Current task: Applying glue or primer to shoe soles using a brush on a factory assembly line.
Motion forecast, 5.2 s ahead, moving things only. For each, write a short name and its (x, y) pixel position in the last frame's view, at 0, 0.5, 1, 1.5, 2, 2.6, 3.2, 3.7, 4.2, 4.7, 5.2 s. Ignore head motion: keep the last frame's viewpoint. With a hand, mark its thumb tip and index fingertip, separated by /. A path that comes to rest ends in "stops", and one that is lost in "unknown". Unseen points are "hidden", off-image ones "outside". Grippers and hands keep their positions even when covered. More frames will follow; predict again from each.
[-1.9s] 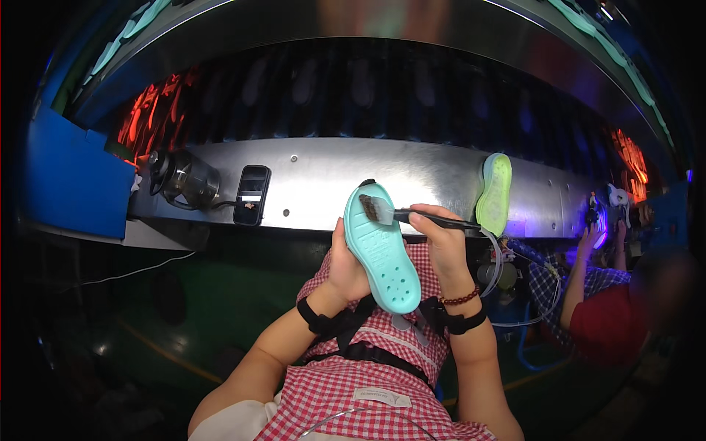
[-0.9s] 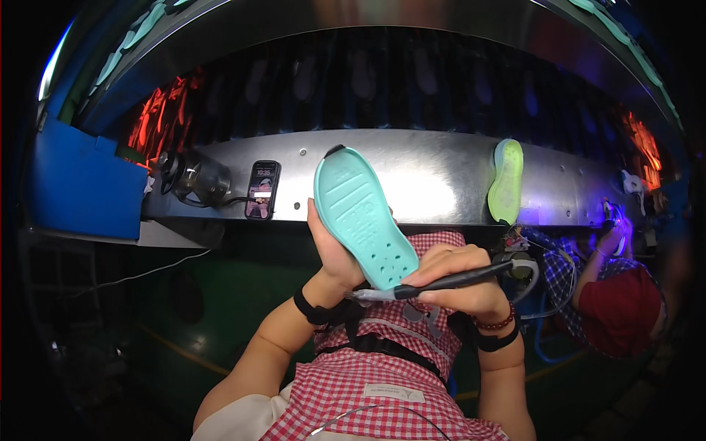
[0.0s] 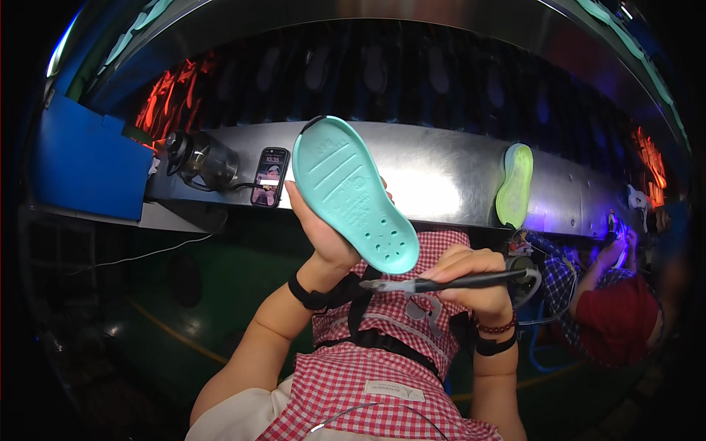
black-handled glue brush: (439, 283) (436, 252) (446, 302) (453, 301) (454, 289) (443, 263) (431, 270) (420, 278) (422, 293) (434, 301) (456, 281)
turquoise shoe sole: (353, 195) (380, 172) (425, 230) (400, 250) (369, 226) (372, 228) (350, 198) (388, 178) (390, 172) (409, 261) (395, 259)
left hand: (284, 181)/(364, 163) (320, 184)/(393, 171) (390, 220)/(415, 220) (370, 232)/(395, 240) (319, 181)/(395, 185) (320, 196)/(388, 189) (281, 177)/(363, 156) (337, 194)/(372, 162) (333, 179)/(376, 149) (400, 233)/(422, 241) (383, 235)/(400, 238)
right hand: (440, 297)/(436, 278) (445, 257)/(438, 239) (438, 316)/(429, 302) (454, 317)/(446, 302) (446, 297)/(449, 278) (433, 272)/(436, 251) (433, 279)/(429, 263) (417, 285)/(414, 267) (415, 306)/(411, 290) (431, 315)/(423, 305) (457, 293)/(445, 282)

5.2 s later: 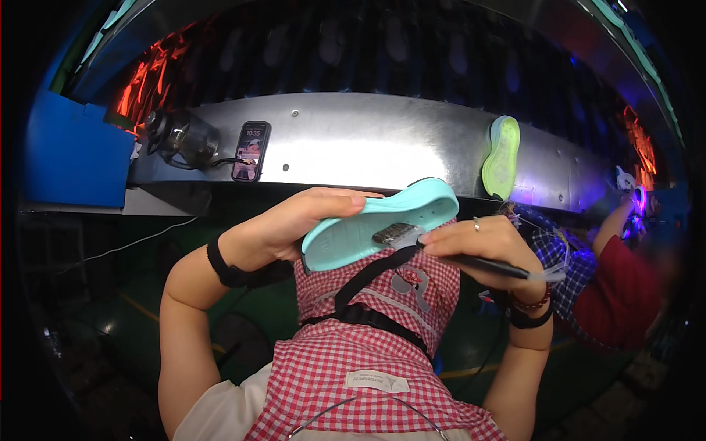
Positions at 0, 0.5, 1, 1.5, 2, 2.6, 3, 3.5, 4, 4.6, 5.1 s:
black-handled glue brush: (447, 249) (449, 199) (501, 183) (464, 156) (470, 164) (464, 191) (452, 201) (436, 189) (418, 173) (421, 212) (425, 212)
turquoise shoe sole: (381, 226) (387, 198) outside outside outside outside outside hidden hidden hidden hidden
turquoise shoe sole: hidden outside outside outside outside (390, 189) (401, 196) (392, 197) (384, 190) (373, 190) (338, 157)
left hand: (368, 200)/(386, 206) (360, 185)/(390, 188) outside outside outside (362, 157)/(407, 169) (371, 162)/(409, 166) (354, 158)/(398, 159) (340, 163)/(386, 157) (325, 151)/(391, 150) (276, 146)/(352, 132)
right hand: (447, 262)/(435, 249) (453, 199)/(446, 189) (509, 187)/(490, 176) (498, 177)/(485, 168) (502, 189)/(492, 182) (470, 200)/(459, 192) (449, 205)/(438, 194) (441, 196)/(439, 179) (398, 172)/(399, 159) (404, 220)/(396, 200) (414, 226)/(410, 205)

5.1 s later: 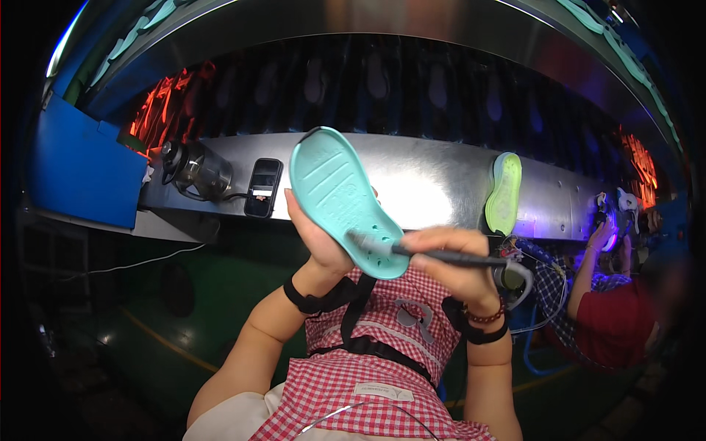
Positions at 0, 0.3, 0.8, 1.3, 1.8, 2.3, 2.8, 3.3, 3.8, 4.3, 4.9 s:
black-handled glue brush: (425, 254) (424, 269) (419, 278) (430, 285) (450, 252) (426, 255) (420, 263) (418, 270) (410, 272) (413, 280) (430, 292)
turquoise shoe sole: (345, 202) (330, 193) (392, 189) (400, 250) (377, 236) (365, 238) (352, 225) (330, 204) (355, 177) (369, 170) (393, 252)
left hand: (288, 190)/(358, 178) (264, 187)/(336, 161) (339, 203)/(379, 193) (383, 230)/(402, 236) (331, 205)/(365, 217) (324, 194)/(383, 199) (293, 196)/(359, 180) (256, 188)/(341, 160) (303, 201)/(364, 182) (319, 184)/(364, 170) (376, 228)/(390, 236)
right hand: (414, 266)/(410, 248) (412, 280)/(410, 263) (413, 286)/(407, 270) (430, 294)/(420, 283) (444, 268)/(440, 250) (412, 259)/(411, 245) (406, 274)/(403, 256) (420, 287)/(416, 271) (405, 282)/(401, 264) (408, 295)/(399, 279) (431, 302)/(414, 292)

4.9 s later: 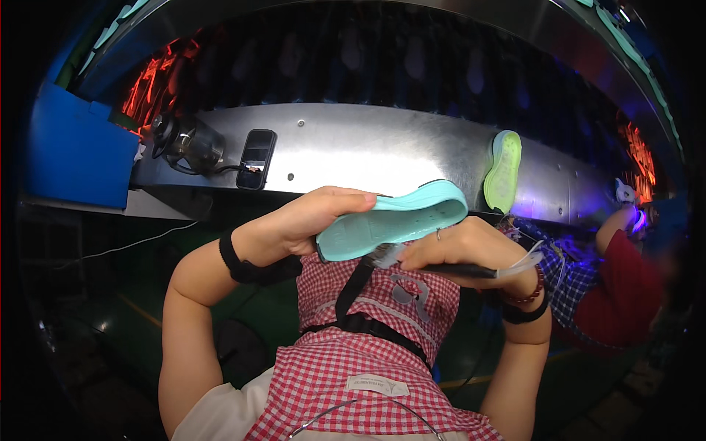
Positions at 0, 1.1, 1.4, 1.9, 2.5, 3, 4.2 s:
black-handled glue brush: (432, 265) (471, 171) (428, 221) (477, 183) (486, 199) (498, 203) (418, 201)
turquoise shoe sole: (392, 223) (387, 184) (375, 160) outside outside outside hidden
turquoise shoe sole: hidden outside outside outside outside outside (373, 212)
left hand: (375, 196)/(389, 205) (362, 174)/(391, 172) (344, 156)/(372, 150) outside outside outside (322, 180)/(388, 186)
right hand: (433, 276)/(416, 264) (460, 179)/(458, 164) (411, 229)/(406, 212) (489, 190)/(481, 175) (490, 199)/(485, 189) (502, 204)/(497, 193) (417, 202)/(414, 189)

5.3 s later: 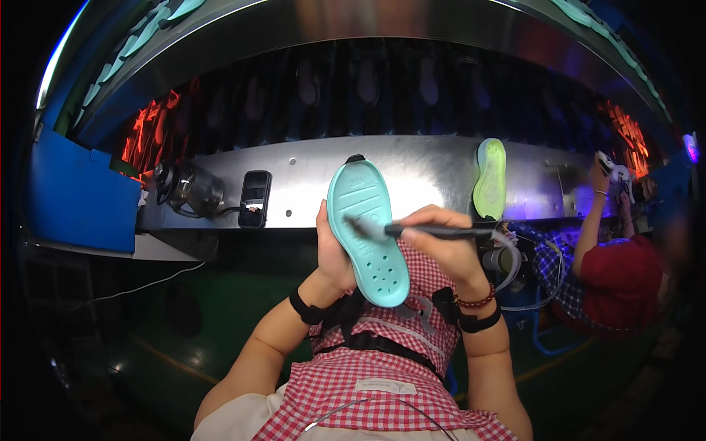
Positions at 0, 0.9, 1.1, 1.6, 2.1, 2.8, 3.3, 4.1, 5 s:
black-handled glue brush: (417, 230) (412, 262) (411, 249) (413, 274) (431, 268) (440, 280) (400, 256) (406, 281) (405, 273)
turquoise shoe sole: (366, 232) (323, 205) (327, 197) (385, 197) (392, 250) (359, 237) (351, 227) (316, 207) (367, 182)
left hand: (320, 202)/(374, 196) (262, 203)/(319, 171) (265, 191)/(328, 166) (347, 205)/(375, 200) (363, 231)/(387, 238) (295, 217)/(337, 222) (306, 206)/(364, 198) (251, 205)/(324, 171) (318, 211)/(334, 175)
right hand: (401, 241)/(398, 227) (405, 272)/(398, 257) (405, 261)/(399, 245) (405, 284)/(397, 268) (429, 284)/(419, 272) (432, 294)/(425, 279) (388, 257)/(386, 243) (405, 298)/(396, 285) (400, 284)/(390, 270)

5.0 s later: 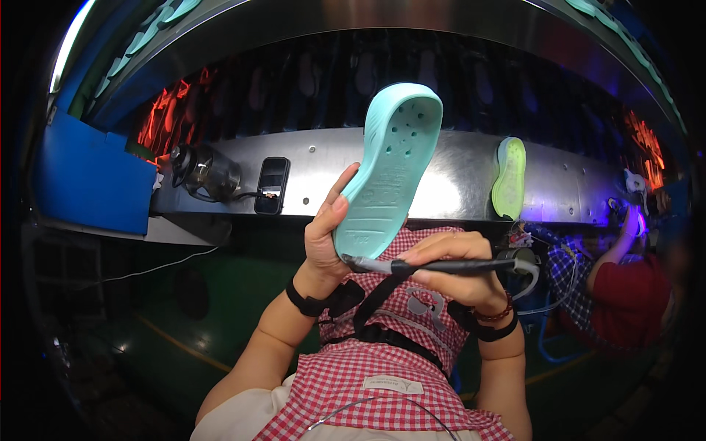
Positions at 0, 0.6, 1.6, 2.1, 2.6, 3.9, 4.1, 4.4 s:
black-handled glue brush: (425, 266) (437, 278) (454, 223) (489, 214) (496, 218) (508, 217) (515, 222) (526, 226)
turquoise shoe sole: (389, 171) (410, 240) (404, 216) (310, 53) outside stops
left hand: (340, 197)/(357, 161) (391, 219)/(413, 219) (374, 205)/(403, 199) (245, 52)/(306, 27) outside outside outside outside
right hand: (419, 276)/(410, 261) (434, 298)/(421, 286) (454, 224)/(446, 214) (500, 226)/(495, 210) (502, 222)/(501, 208) (511, 222)/(513, 211) (517, 225)/(519, 216) (529, 227)/(531, 220)

